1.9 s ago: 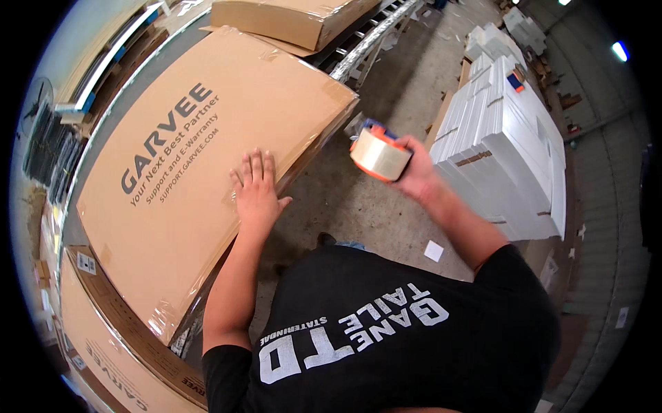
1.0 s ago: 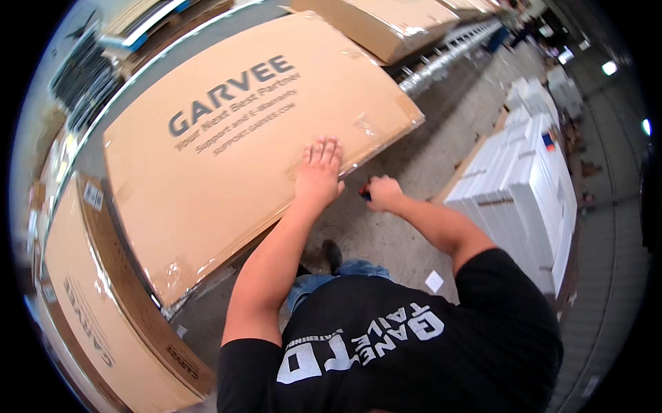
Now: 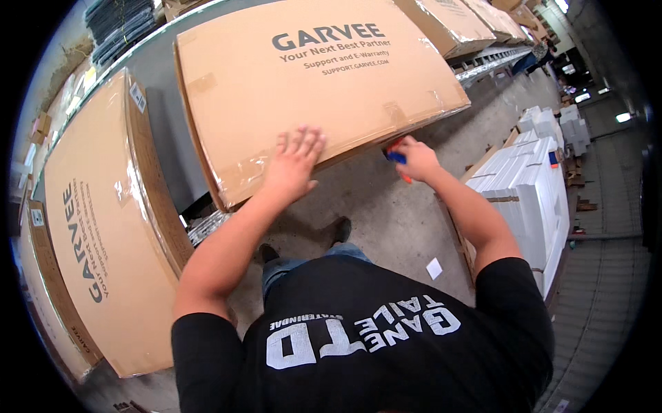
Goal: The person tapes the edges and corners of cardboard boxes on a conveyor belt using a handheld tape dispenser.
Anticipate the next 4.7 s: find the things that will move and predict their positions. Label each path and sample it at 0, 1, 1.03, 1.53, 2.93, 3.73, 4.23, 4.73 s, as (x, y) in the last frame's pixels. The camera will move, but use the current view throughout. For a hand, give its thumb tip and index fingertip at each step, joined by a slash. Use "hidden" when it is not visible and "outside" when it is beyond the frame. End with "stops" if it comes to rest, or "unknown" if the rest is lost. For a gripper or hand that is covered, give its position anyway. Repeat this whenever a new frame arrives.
orange and blue tape dispenser: (398, 160) (298, 210) (295, 211) (327, 236) (318, 170) (386, 140) (395, 129) (443, 114)
large GARVEE cardboard box: (316, 91) (285, 94) (279, 90) (292, 100) (301, 88) (322, 84) (309, 85) (315, 82)
left hand: (313, 181)/(318, 134) (265, 199)/(244, 150) (262, 201)/(241, 151) (255, 219)/(257, 237) (229, 202)/(229, 214) (200, 207)/(183, 229) (204, 200)/(187, 208) (297, 167)/(278, 165)
right hand: (402, 171)/(398, 160) (296, 218)/(299, 205) (296, 223)/(298, 211) (345, 254)/(325, 235) (354, 182)/(322, 180) (408, 159)/(391, 152) (394, 154)/(385, 147) (448, 135)/(441, 131)

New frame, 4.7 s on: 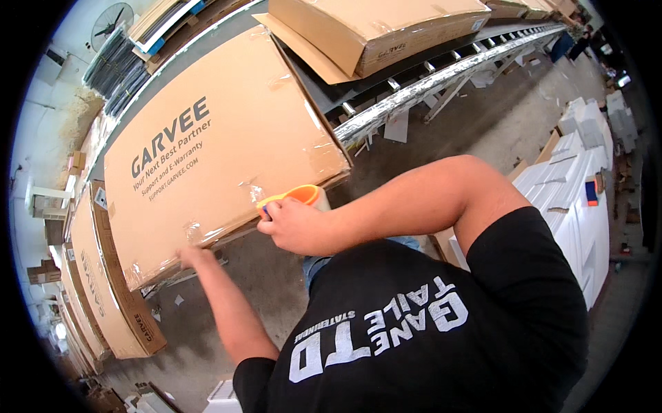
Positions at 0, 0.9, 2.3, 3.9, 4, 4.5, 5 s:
orange and blue tape dispenser: (294, 200) (360, 160) (333, 208) (241, 200) (240, 202) (301, 185) (358, 185)
large GARVEE cardboard box: (212, 160) (208, 155) (184, 189) (178, 205) (177, 207) (180, 198) (178, 178)
left hand: (198, 253)/(187, 252) (308, 184)/(283, 162) (190, 242)/(165, 238) (262, 247)/(219, 242) (261, 246)/(220, 241) (266, 243)/(226, 231) (291, 120)/(280, 99)
right hand: (293, 237)/(289, 229) (375, 169)/(364, 164) (344, 196)/(328, 198) (239, 208)/(230, 192) (234, 211)/(227, 195) (314, 210)/(307, 202) (360, 187)/(349, 172)

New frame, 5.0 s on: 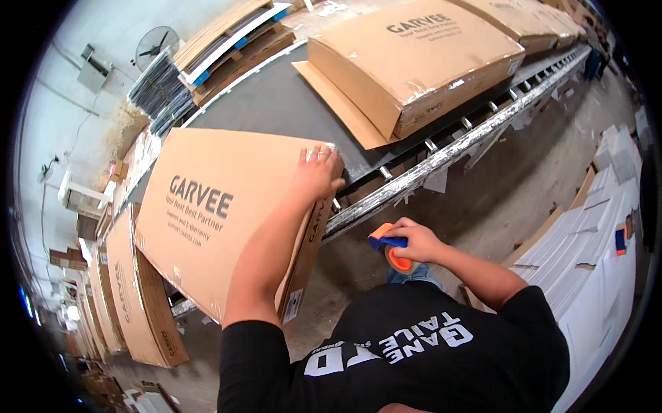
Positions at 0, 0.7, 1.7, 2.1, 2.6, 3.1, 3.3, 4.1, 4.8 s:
orange and blue tape dispenser: (394, 249) (396, 212) (396, 258) (377, 264) (298, 322) (258, 342) (252, 346) (207, 340) (218, 328)
large GARVEE cardboard box: (228, 217) (249, 205) (248, 228) (235, 230) (237, 235) (225, 257) (222, 264) (194, 287) (200, 286)
left hand: (338, 180)/(329, 156) (340, 267)/(330, 237) (328, 270)/(306, 235) (328, 267)/(307, 234) (352, 263)/(350, 253) (304, 280)/(314, 269) (281, 299)/(291, 288) (221, 339)/(237, 336) (217, 339)/(232, 339)
right hand: (396, 251)/(387, 235) (404, 202)/(382, 197) (401, 251)/(383, 243) (381, 251)/(363, 244) (308, 325)/(310, 305) (259, 345)/(269, 329) (253, 348)/(262, 333) (207, 344)/(210, 332) (214, 339)/(216, 326)

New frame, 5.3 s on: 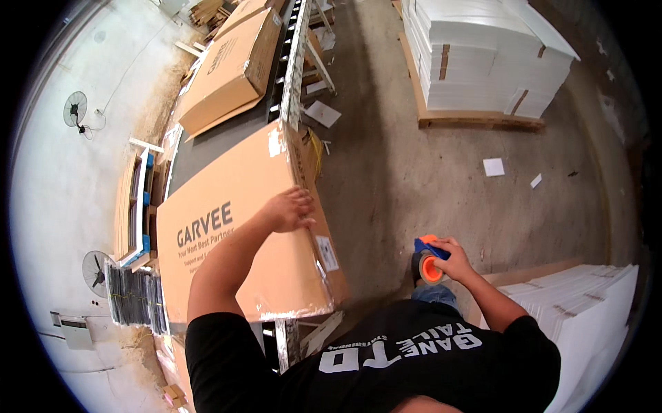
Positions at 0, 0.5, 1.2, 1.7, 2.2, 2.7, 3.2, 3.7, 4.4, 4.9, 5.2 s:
orange and blue tape dispenser: (428, 260) (438, 210) (286, 110) (313, 78) (290, 110) (271, 111) (210, 129) (211, 157) (315, 115) (356, 131) (368, 150)
large GARVEE cardboard box: (246, 232) (233, 229) (243, 242) (226, 208) (236, 226) (209, 198) (207, 188) (224, 211) (238, 212) (233, 209) (231, 212)
left hand: (312, 224)/(312, 207) (287, 129)/(279, 118) (309, 347)/(309, 329) (319, 159)/(328, 151) (209, 328)/(211, 346) (261, 351)/(276, 368) (323, 300)/(349, 313) (330, 226)/(347, 223) (329, 226)/(291, 206) (317, 232)/(284, 213) (316, 219)/(284, 206)
right hand: (435, 263)/(432, 245) (445, 211)/(444, 194) (290, 97)/(281, 99) (316, 65)/(306, 72) (299, 105)/(284, 93) (277, 101)/(262, 99) (213, 124)/(203, 118) (211, 145)/(204, 152) (315, 98)/(303, 112) (355, 119)/(344, 131) (371, 135)/(355, 146)

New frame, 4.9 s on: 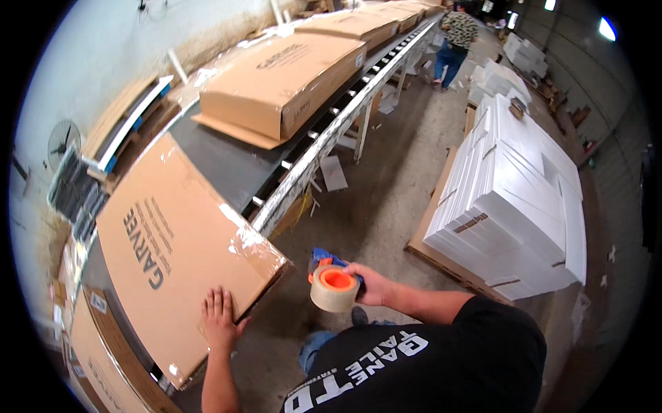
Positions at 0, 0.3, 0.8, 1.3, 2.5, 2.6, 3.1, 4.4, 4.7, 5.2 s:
orange and blue tape dispenser: (334, 281) (332, 305) (298, 357) (312, 349) (272, 346) (288, 357) (292, 382) (286, 375) (289, 381) (286, 386)
large GARVEE cardboard box: (181, 258) (177, 260) (163, 280) (159, 286) (162, 292) (160, 303) (157, 322) (152, 323) (150, 376) (150, 376)
left hand: (246, 321)/(225, 292) (251, 311)/(229, 283) (238, 328)/(218, 301) (236, 326)/(215, 302) (240, 327)/(218, 301) (241, 339)/(226, 317) (263, 384)/(253, 375) (218, 342)/(223, 339) (229, 371)/(239, 371) (233, 378)/(242, 371)
right hand: (343, 271)/(324, 270) (344, 298)/(324, 292) (307, 356)/(298, 339) (309, 354)/(306, 332) (275, 341)/(261, 325) (299, 351)/(279, 343) (310, 380)/(286, 371) (298, 394)/(294, 371) (308, 373)/(281, 373) (305, 379)/(277, 379)

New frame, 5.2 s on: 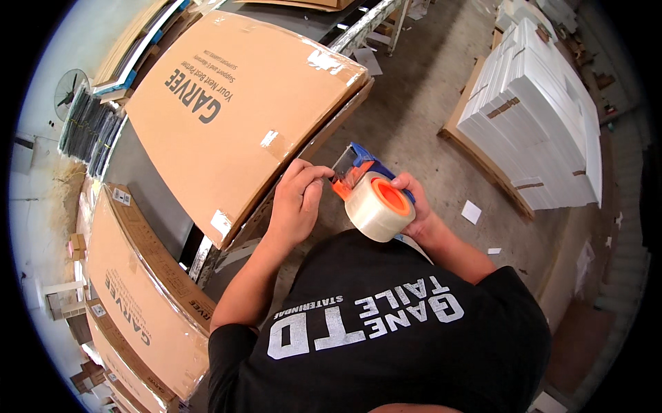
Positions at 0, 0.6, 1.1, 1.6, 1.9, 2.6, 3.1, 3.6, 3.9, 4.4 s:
orange and blue tape dispenser: (373, 196) (370, 207) (353, 218) (361, 216) (370, 216) (413, 127) (365, 108) (372, 154) (325, 163) (331, 177)
large GARVEE cardboard box: (238, 114) (238, 114) (238, 114) (238, 114) (238, 114) (220, 111) (207, 116) (206, 132) (195, 139) (174, 165)
left hand: (316, 181)/(327, 170) (325, 203)/(330, 190) (323, 218)/(324, 214) (318, 189)/(319, 188) (295, 167)/(299, 171) (304, 160)/(282, 124) (311, 153)/(283, 124) (294, 168)/(269, 134) (260, 211)/(228, 182) (265, 203)/(235, 180)
right hand: (395, 181)/(364, 185) (390, 192)/(359, 196) (367, 203)/(340, 198) (377, 205)/(347, 190) (388, 202)/(356, 203) (431, 117)/(415, 115) (365, 114)/(358, 98) (382, 156)/(378, 151) (318, 165)/(314, 149) (327, 179)/(324, 165)

